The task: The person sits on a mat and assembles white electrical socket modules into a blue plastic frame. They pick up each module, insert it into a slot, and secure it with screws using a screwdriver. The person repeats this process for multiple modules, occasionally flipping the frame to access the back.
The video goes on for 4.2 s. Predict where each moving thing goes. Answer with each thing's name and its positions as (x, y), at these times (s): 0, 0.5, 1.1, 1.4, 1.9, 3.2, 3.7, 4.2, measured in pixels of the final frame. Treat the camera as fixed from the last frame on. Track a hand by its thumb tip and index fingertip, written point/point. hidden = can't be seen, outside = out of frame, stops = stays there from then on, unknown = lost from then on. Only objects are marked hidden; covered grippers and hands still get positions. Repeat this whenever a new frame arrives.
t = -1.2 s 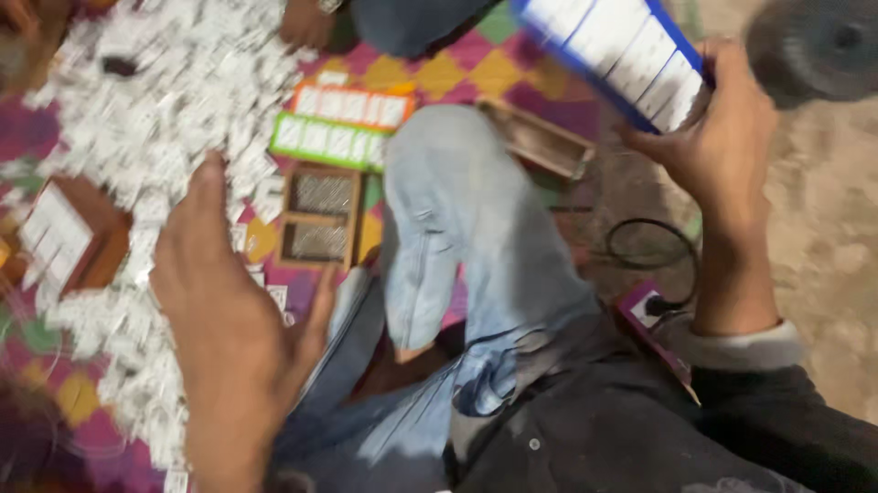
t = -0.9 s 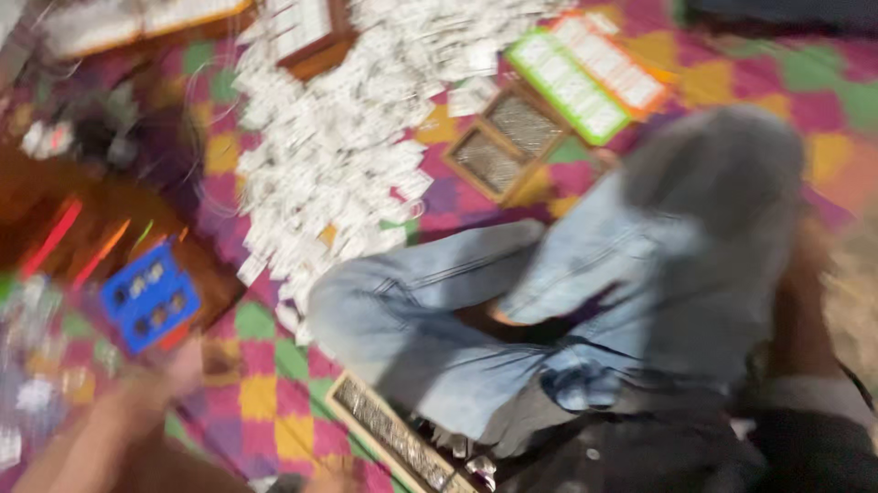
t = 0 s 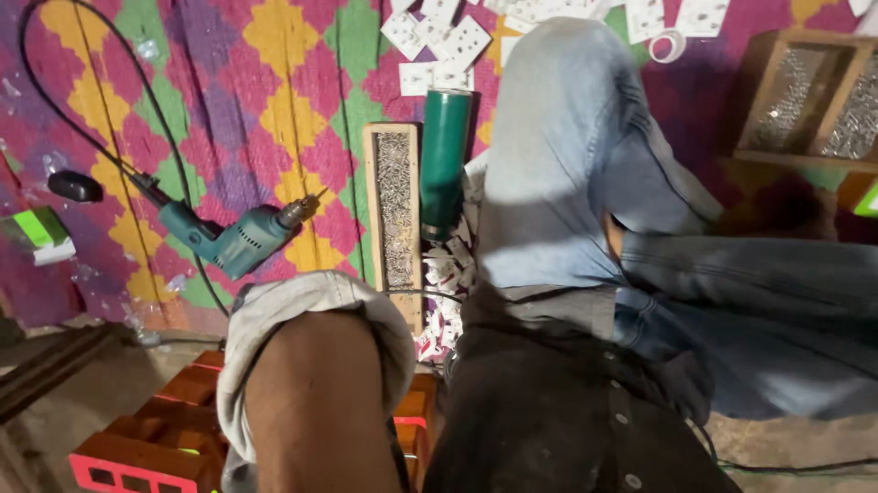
left hand: (550, 251)/(526, 192) (412, 258)/(378, 223) outside outside outside outside outside outside
right hand: (655, 176)/(691, 144) (677, 159)/(705, 126) outside outside outside outside outside outside

